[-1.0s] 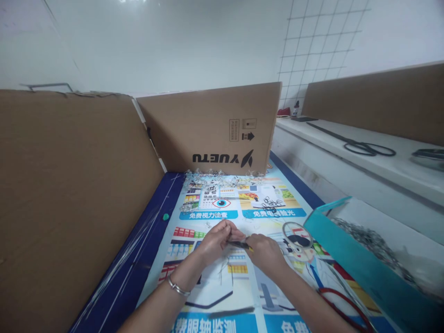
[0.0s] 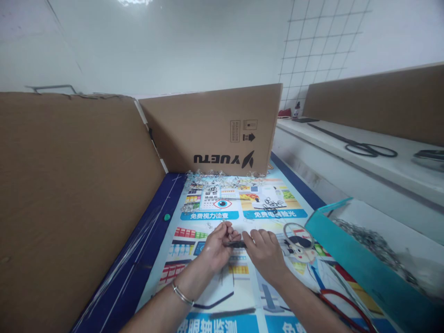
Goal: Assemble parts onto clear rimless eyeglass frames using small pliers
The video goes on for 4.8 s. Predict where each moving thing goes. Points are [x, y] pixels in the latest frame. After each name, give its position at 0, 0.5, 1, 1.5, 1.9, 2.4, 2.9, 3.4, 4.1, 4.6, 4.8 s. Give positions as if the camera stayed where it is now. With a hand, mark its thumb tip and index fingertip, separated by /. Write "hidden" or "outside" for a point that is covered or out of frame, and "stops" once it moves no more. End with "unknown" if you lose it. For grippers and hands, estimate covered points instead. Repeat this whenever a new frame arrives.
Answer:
small pliers with yellow-black handles: [241, 244] [239, 246] [239, 247] [239, 248] [239, 247] [239, 248] [240, 248] [242, 248] [243, 244] [250, 236] [249, 236]
left hand: [229, 223]/[230, 225] [228, 224]/[229, 224] [229, 226]/[230, 226] [229, 226]/[229, 225] [228, 226]/[230, 225] [230, 227]/[230, 226] [230, 226]/[233, 227] [234, 229]/[241, 234] [229, 223]/[235, 224] [237, 237]/[244, 233] [233, 238]/[239, 229]
right hand: [248, 241]/[244, 235] [248, 241]/[243, 236] [246, 242]/[242, 236] [247, 242]/[242, 236] [247, 243]/[242, 237] [246, 243]/[242, 237] [247, 241]/[247, 245] [250, 246]/[246, 246] [248, 246]/[245, 245] [249, 237]/[247, 239] [249, 237]/[247, 238]

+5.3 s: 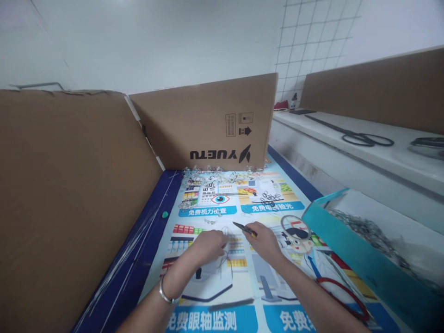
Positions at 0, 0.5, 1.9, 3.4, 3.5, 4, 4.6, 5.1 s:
clear rimless eyeglass frame: hidden hidden hidden [234, 240] [236, 240] [227, 232] [223, 230] [221, 230]
left hand: [222, 251]/[223, 252] [222, 250]/[224, 255] [225, 251]/[230, 253] [240, 234]/[238, 240] [241, 232]/[240, 240] [226, 221]/[224, 226] [220, 216]/[219, 220] [218, 214]/[219, 220]

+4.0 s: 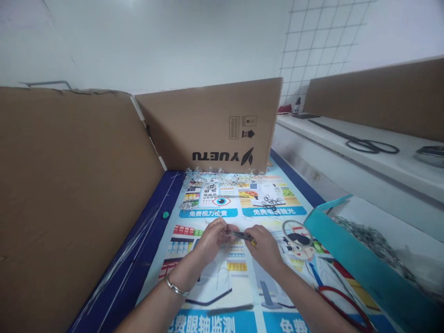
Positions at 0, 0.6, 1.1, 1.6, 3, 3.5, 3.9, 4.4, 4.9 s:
left hand: [227, 224]/[225, 229] [222, 218]/[220, 222] [220, 216]/[220, 222] [223, 219]/[226, 223] [229, 223]/[228, 227] [230, 223]/[229, 229] [230, 221]/[230, 227] [230, 224]/[233, 230] [230, 224]/[236, 232]
right hand: [249, 238]/[245, 237] [251, 236]/[247, 231] [249, 236]/[247, 230] [251, 234]/[248, 228] [250, 235]/[246, 230] [251, 235]/[248, 232] [252, 237]/[250, 236] [245, 242]/[249, 246] [244, 243]/[249, 248]

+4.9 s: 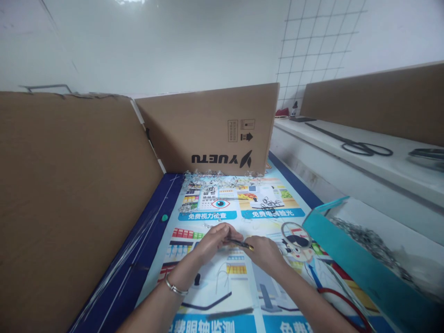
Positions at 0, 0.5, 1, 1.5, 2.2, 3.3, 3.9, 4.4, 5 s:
left hand: [229, 227]/[235, 234] [224, 222]/[226, 227] [228, 227]/[229, 230] [229, 228]/[229, 231] stops
right hand: [243, 245]/[248, 251] [246, 238]/[246, 234] [247, 239]/[242, 234] [246, 240]/[241, 235] [246, 239]/[242, 237] [246, 239]/[243, 239] stops

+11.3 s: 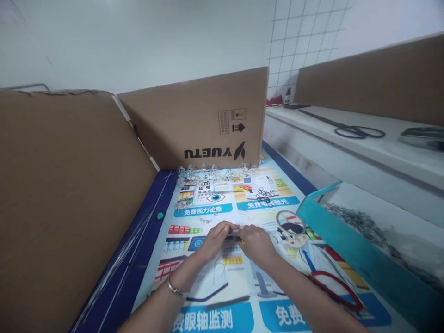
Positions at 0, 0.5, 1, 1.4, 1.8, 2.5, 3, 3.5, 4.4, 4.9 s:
small pliers with yellow-black handles: [237, 239] [242, 228] [240, 228] stops
clear rimless eyeglass frame: [230, 234] [221, 225] [225, 229] [219, 226] [220, 229] hidden hidden [225, 229] [220, 228] [220, 228]
left hand: [231, 227]/[234, 229] [216, 215]/[220, 218] [221, 223]/[224, 222] [213, 218]/[215, 217] [216, 226]/[221, 227] [220, 254]/[221, 259] [221, 245]/[222, 248] [223, 228]/[225, 225] [214, 217]/[215, 221] [211, 212]/[217, 213]
right hand: [241, 240]/[241, 238] [242, 228]/[244, 232] [242, 230]/[243, 232] [243, 229]/[243, 231] [242, 230]/[243, 231] [241, 232]/[242, 233] [241, 232]/[242, 233] [244, 231]/[243, 232] stops

